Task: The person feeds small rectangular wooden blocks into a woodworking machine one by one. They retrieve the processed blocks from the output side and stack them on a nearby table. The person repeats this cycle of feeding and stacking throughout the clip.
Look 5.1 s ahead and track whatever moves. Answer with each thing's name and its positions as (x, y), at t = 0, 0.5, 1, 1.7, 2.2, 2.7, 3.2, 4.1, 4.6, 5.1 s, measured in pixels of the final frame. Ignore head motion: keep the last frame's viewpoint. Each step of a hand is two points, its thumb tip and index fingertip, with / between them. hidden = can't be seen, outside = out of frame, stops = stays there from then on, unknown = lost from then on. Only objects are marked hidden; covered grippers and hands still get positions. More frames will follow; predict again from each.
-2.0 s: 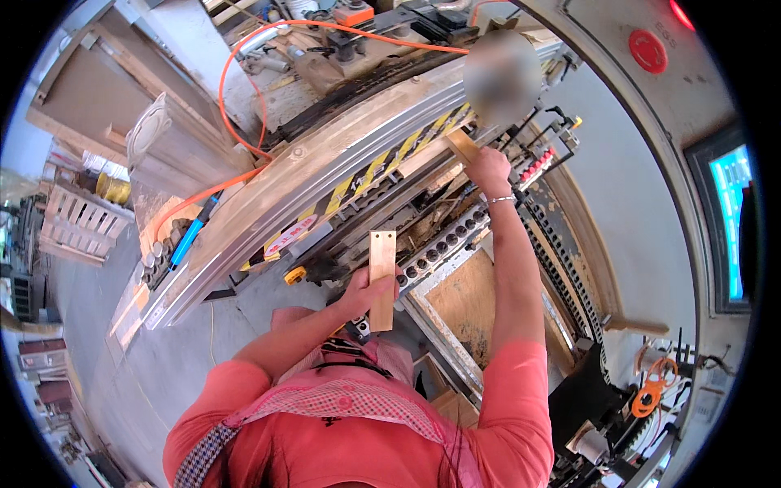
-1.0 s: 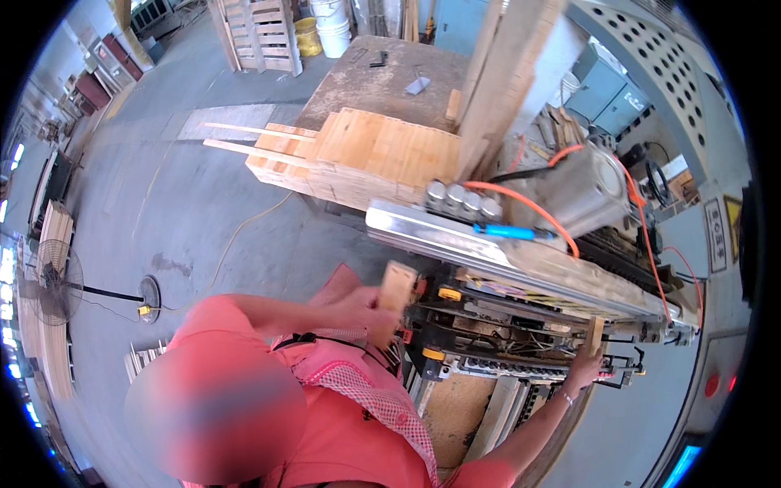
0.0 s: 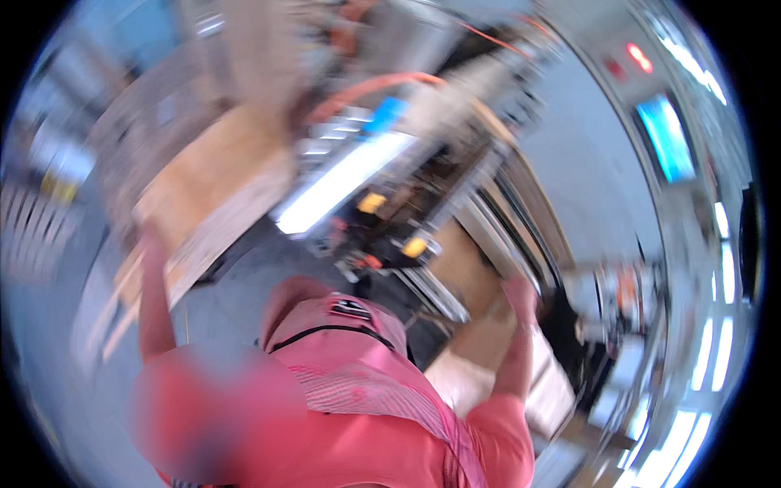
small drilled wooden block: (493, 122) (493, 122) (493, 122) (493, 122) (484, 115) (480, 176) (455, 187) (451, 184) (447, 191) (449, 190)
small rectangular wooden block: hidden (537, 367) (553, 355) (487, 124) (480, 119) (478, 179) (483, 136) (467, 121) stops
left hand: (149, 228)/(155, 225) (205, 223)/(194, 204) (315, 262)/(322, 243) (436, 227)/(440, 219) (441, 211)/(440, 201) (470, 187)/(465, 179) (448, 200)/(448, 195) (443, 195)/(442, 188) (436, 198)/(438, 193) (437, 195)/(440, 195)
right hand: (500, 275)/(503, 277) (535, 361)/(542, 372) (548, 354)/(544, 367) (493, 140)/(500, 134) (489, 139)/(494, 132) (488, 201)/(479, 190) (494, 156)/(497, 149) (481, 132)/(481, 131) (474, 134)/(480, 130) (472, 133)/(479, 131)

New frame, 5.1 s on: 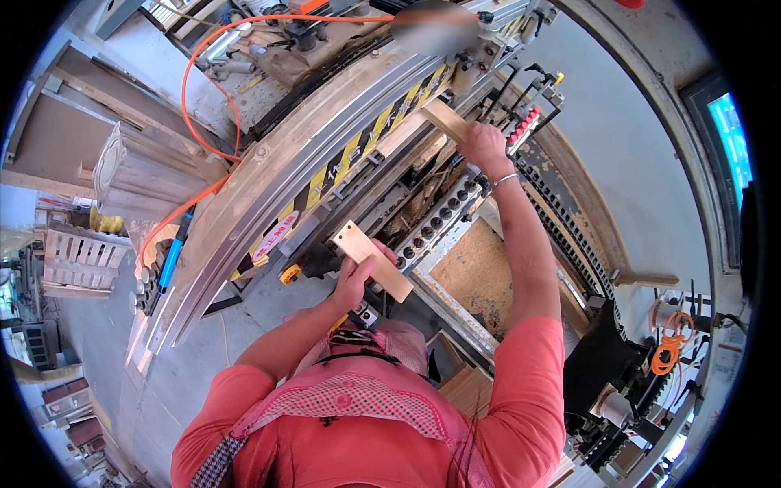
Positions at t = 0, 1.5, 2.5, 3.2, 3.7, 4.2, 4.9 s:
small drilled wooden block: (372, 261) (372, 260) (373, 262) (379, 262) (385, 289) (377, 287) (398, 288)
left hand: (373, 258)/(385, 253) (372, 258)/(382, 249) (376, 261)/(386, 250) (386, 257)/(397, 246) (403, 268)/(413, 268) (398, 287)/(398, 276) (411, 295)/(411, 288)
right hand: (461, 144)/(473, 138) (459, 139)/(466, 133) (458, 138)/(467, 135) (457, 136)/(472, 129) (461, 133)/(478, 123) (469, 132)/(486, 119) (465, 136)/(481, 127)

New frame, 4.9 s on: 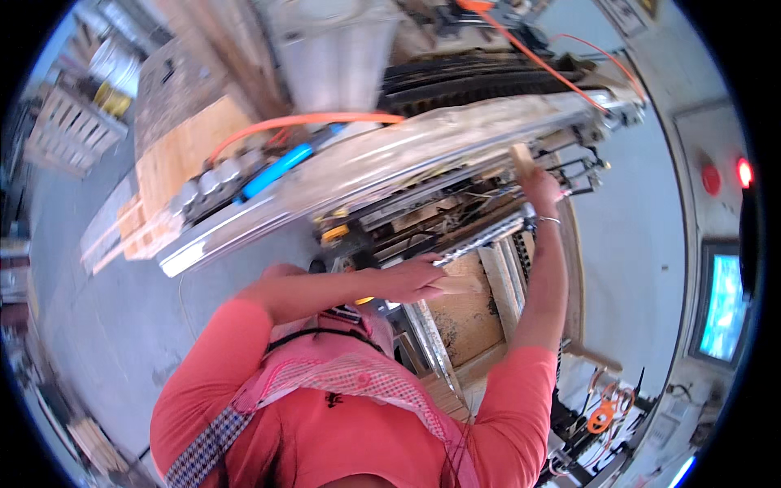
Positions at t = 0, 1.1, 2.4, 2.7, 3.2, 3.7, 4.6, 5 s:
small drilled wooden block: (442, 285) (430, 275) (423, 270) (311, 285) (132, 223) (167, 177) (159, 181) (156, 181)
small rectangular wooden block: (525, 165) (517, 163) (520, 158) (527, 158) (528, 162) (536, 181) stops
left hand: (442, 295)/(441, 288) (425, 286)/(431, 271) (418, 286)/(423, 268) (320, 293)/(313, 271) (125, 216)/(134, 213) (159, 169)/(164, 165) (165, 188)/(158, 169) (173, 217)/(155, 177)
right hand: (522, 179)/(536, 178) (519, 179)/(527, 178) (521, 175)/(531, 175) (524, 171)/(537, 171) (519, 179)/(531, 171) (349, 311)/(348, 298) (160, 356)/(150, 339) (124, 387)/(127, 375)

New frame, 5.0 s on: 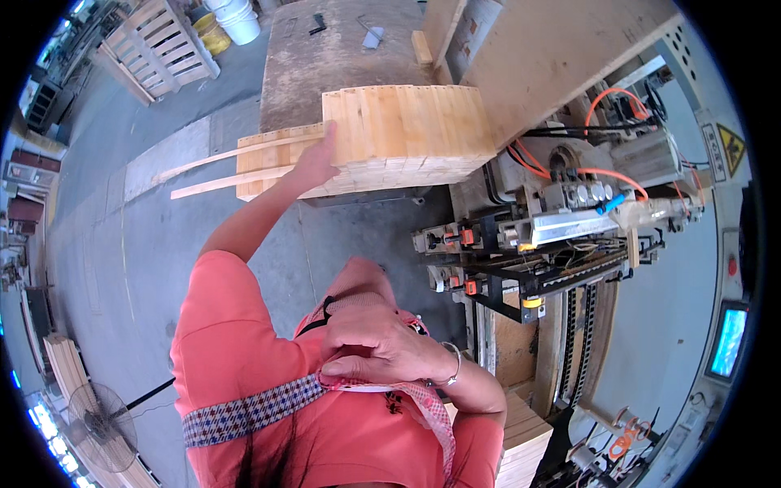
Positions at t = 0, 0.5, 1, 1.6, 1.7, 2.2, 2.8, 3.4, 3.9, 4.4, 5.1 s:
left hand: (338, 173)/(331, 122) (351, 168)/(351, 125) (410, 336)/(442, 333) (440, 437)/(442, 430) (438, 453)/(437, 445) (436, 480)/(429, 480) (433, 481)/(429, 483) (433, 483)/(433, 484) outside outside/(429, 486) outside/(425, 486)
right hand: (330, 375)/(335, 357) (282, 434)/(273, 402) (294, 466)/(294, 441) (380, 477)/(380, 467) outside/(372, 481) outside outside outside outside outside outside

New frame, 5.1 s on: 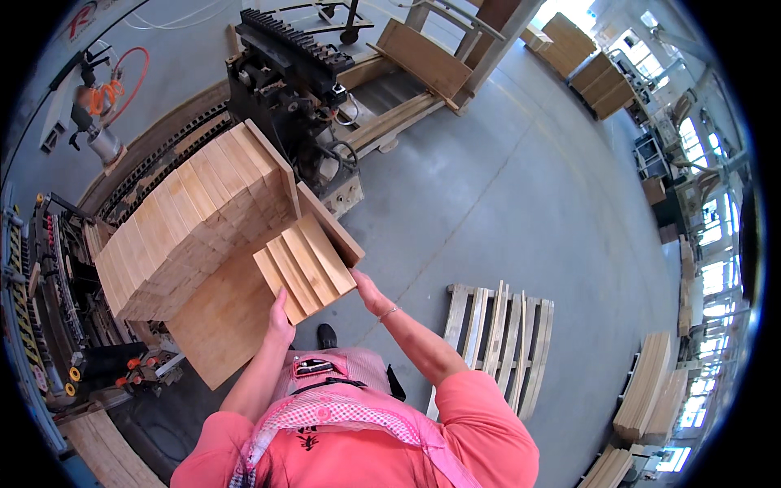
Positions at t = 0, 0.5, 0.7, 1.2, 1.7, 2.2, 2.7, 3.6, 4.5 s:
stepped bunch of wooden blocks: (304, 268) (304, 269) (303, 269) (304, 267) (278, 275) (117, 276) (103, 270) stops
left hand: (282, 288)/(296, 282) (290, 291)/(299, 288) (290, 289)/(297, 288) (292, 289)/(295, 280) (265, 300)/(255, 284) (117, 295)/(123, 281) (102, 276)/(117, 268) (97, 280)/(113, 264) (116, 350)/(123, 338)
right hand: (351, 269)/(340, 272) (353, 272)/(342, 270) (355, 269)/(343, 267) (356, 265)/(346, 261) (345, 271)/(335, 261) (182, 245)/(178, 238) (154, 237)/(151, 241) (143, 232)/(144, 234) (198, 314)/(202, 306)

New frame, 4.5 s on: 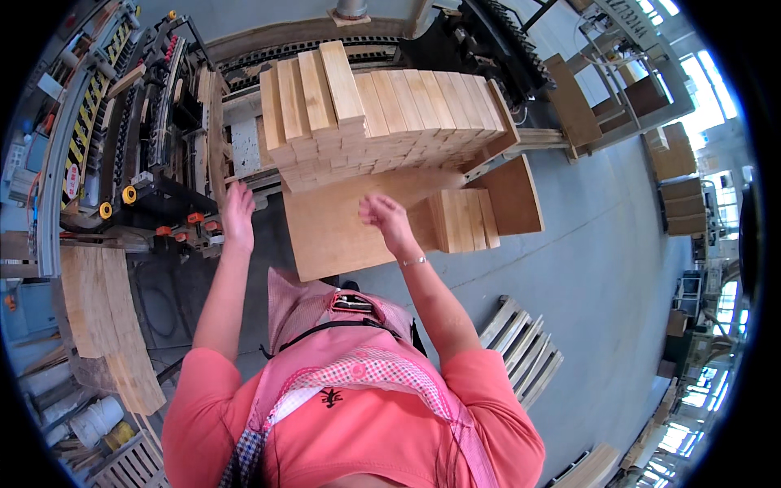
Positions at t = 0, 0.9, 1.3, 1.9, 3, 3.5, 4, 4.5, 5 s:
stepped bunch of wooden blocks: (311, 98) (311, 98) (311, 98) (311, 98) (304, 106) (334, 114) (328, 111) stops
left hand: (233, 187)/(241, 180) (239, 284)/(241, 279) (182, 253)/(189, 248) (182, 231)/(191, 227) (272, 139)/(286, 129) (287, 151)/(299, 133) (284, 152)/(295, 131) (298, 152)/(300, 123) (295, 151)/(295, 122)
right hand: (375, 200)/(371, 196) (389, 218)/(390, 219) (318, 185)/(311, 179) (318, 172)/(310, 165) (252, 186)/(261, 192) (360, 181)/(358, 174) (361, 168)/(365, 160) stops

